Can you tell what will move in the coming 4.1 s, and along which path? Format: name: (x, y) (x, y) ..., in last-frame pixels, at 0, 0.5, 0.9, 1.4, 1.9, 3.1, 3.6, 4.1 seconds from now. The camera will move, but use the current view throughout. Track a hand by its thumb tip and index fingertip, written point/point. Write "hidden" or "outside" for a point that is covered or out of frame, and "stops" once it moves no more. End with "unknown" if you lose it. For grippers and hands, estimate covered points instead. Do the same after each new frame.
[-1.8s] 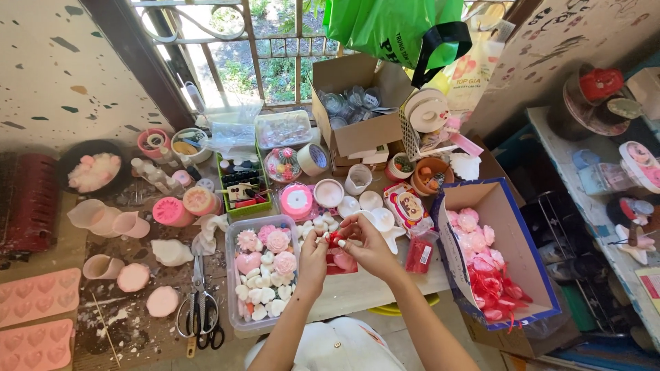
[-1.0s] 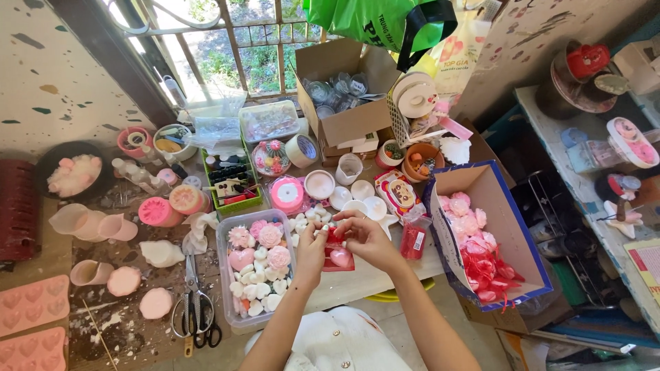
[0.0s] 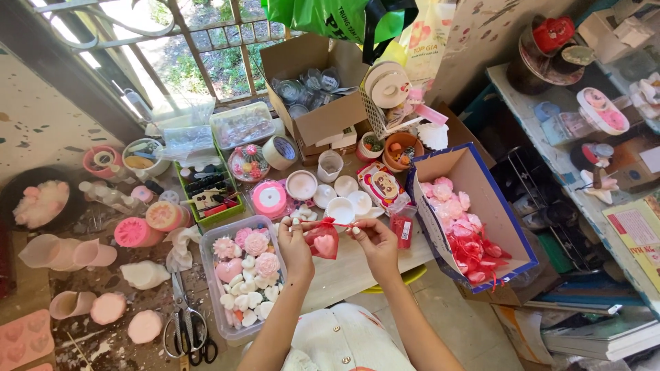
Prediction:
red organza pouch with a pink heart: (323, 240) (329, 238) (339, 238) (456, 245) hidden hidden hidden hidden
left hand: (296, 220)/(302, 221) (300, 217)/(305, 219) (311, 215)/(313, 217) (330, 225)/(333, 220) (216, 265)/(215, 261) (223, 350)/(225, 343) outside (91, 335)/(61, 333)
right hand: (356, 230)/(355, 226) (371, 230)/(371, 226) (386, 234)/(387, 231) (453, 247)/(455, 243) (399, 216)/(405, 199) (389, 217)/(399, 199) (354, 226)/(355, 217) (93, 288)/(100, 273)

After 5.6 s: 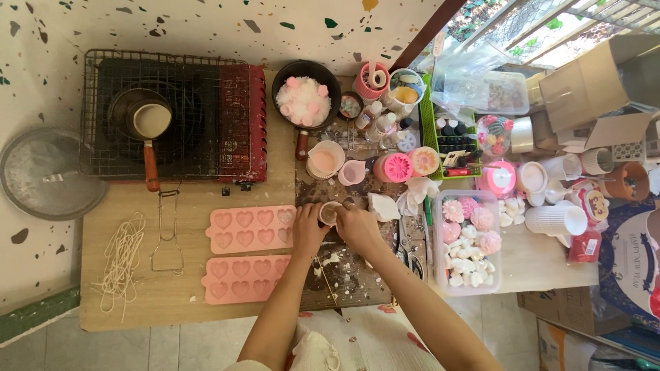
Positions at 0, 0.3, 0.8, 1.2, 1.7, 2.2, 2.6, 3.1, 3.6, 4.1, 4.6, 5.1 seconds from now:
left hand: (329, 227)/(321, 204) (329, 229)/(322, 203) (329, 222)/(319, 204) (329, 223)/(318, 202) (329, 222)/(313, 199) (315, 237)/(315, 211) (315, 238)/(314, 210) (316, 237)/(315, 206) (291, 242)/(282, 219) (208, 291)/(195, 283) (169, 271)/(158, 280) (163, 265)/(156, 274)

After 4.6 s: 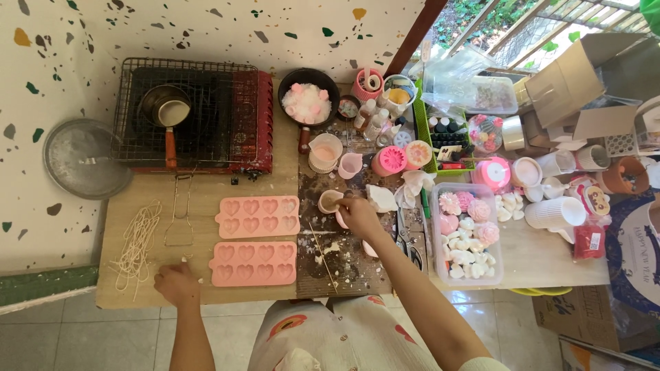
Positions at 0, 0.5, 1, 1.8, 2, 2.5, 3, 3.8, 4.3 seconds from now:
small translucent pink pouring cup of wax: (330, 201) (330, 201) (330, 201) (330, 201) (330, 201) (333, 193) (337, 195) (326, 195) (284, 205)
left hand: (184, 259)/(173, 268) (179, 257)/(172, 266) (192, 250)/(174, 269) (171, 260)/(164, 261) (177, 250)/(169, 256) (184, 251)/(175, 255) (187, 248)/(178, 253) (186, 247)/(178, 251) (184, 242)/(177, 246)
right hand: (341, 206)/(337, 202) (340, 206)/(336, 200) (343, 206)/(340, 199) (404, 253)/(409, 241) (406, 259)/(414, 247) (322, 188)/(346, 176) (329, 206)/(344, 174) (315, 199)/(329, 185) (276, 218)/(283, 194)

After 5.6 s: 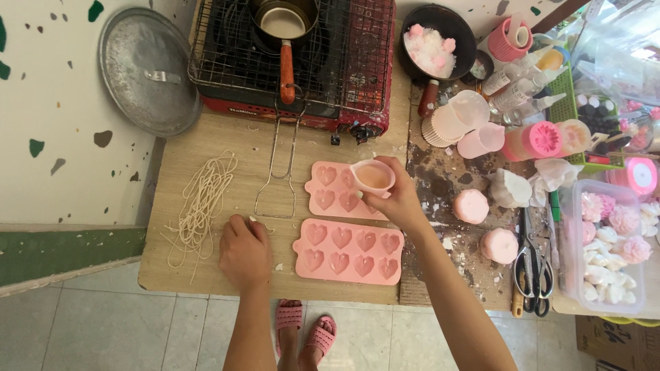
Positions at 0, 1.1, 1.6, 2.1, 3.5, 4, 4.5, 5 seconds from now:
small translucent pink pouring cup of wax: (372, 178) (382, 183) (376, 200) (357, 208) (402, 195) (406, 192) (421, 195) (406, 217)
right hand: (363, 196)/(372, 163) (378, 199)/(383, 170) (369, 215)/(375, 185) (355, 224)/(352, 193) (395, 212)/(402, 181) (401, 207)/(409, 179) (410, 211)/(421, 180) (402, 233)/(411, 204)

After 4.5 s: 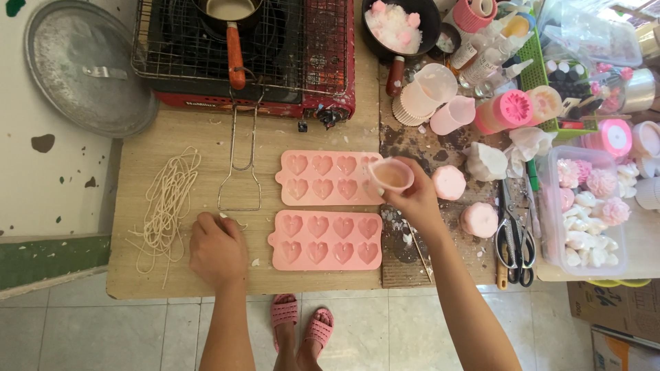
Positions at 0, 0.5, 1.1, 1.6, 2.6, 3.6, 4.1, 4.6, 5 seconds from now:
small translucent pink pouring cup of wax: (392, 176) (378, 199) (393, 207) (402, 238) (407, 238) (388, 236) (386, 234) (355, 234) (357, 228)
right hand: (382, 193)/(391, 161) (375, 215)/(381, 185) (384, 223)/(395, 192) (398, 253)/(403, 222) (404, 251)/(411, 222) (385, 249)/(388, 220) (385, 248)/(386, 219) (355, 249)/(354, 221) (357, 245)/(357, 215)

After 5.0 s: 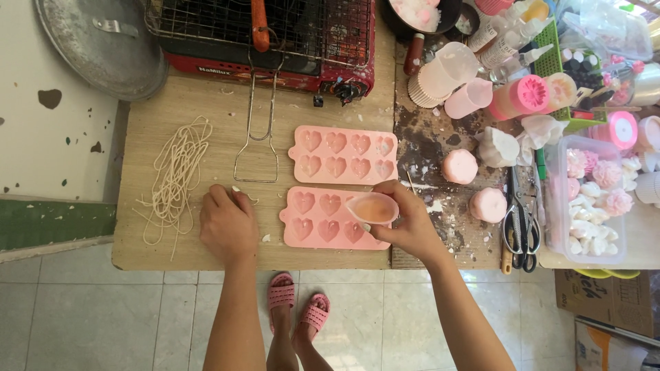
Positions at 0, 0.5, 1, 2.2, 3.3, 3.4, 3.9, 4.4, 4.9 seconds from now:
small translucent pink pouring cup of wax: (373, 210) (344, 211) (357, 203) (362, 233) (396, 245) (396, 245) (420, 247) (420, 252) (446, 222)
right hand: (372, 227)/(375, 197) (344, 228)/(343, 196) (353, 220)/(355, 190) (361, 250)/(360, 217) (394, 259)/(397, 228) (394, 259)/(398, 228) (416, 261)/(423, 232) (416, 264)/(425, 236) (440, 230)/(460, 215)

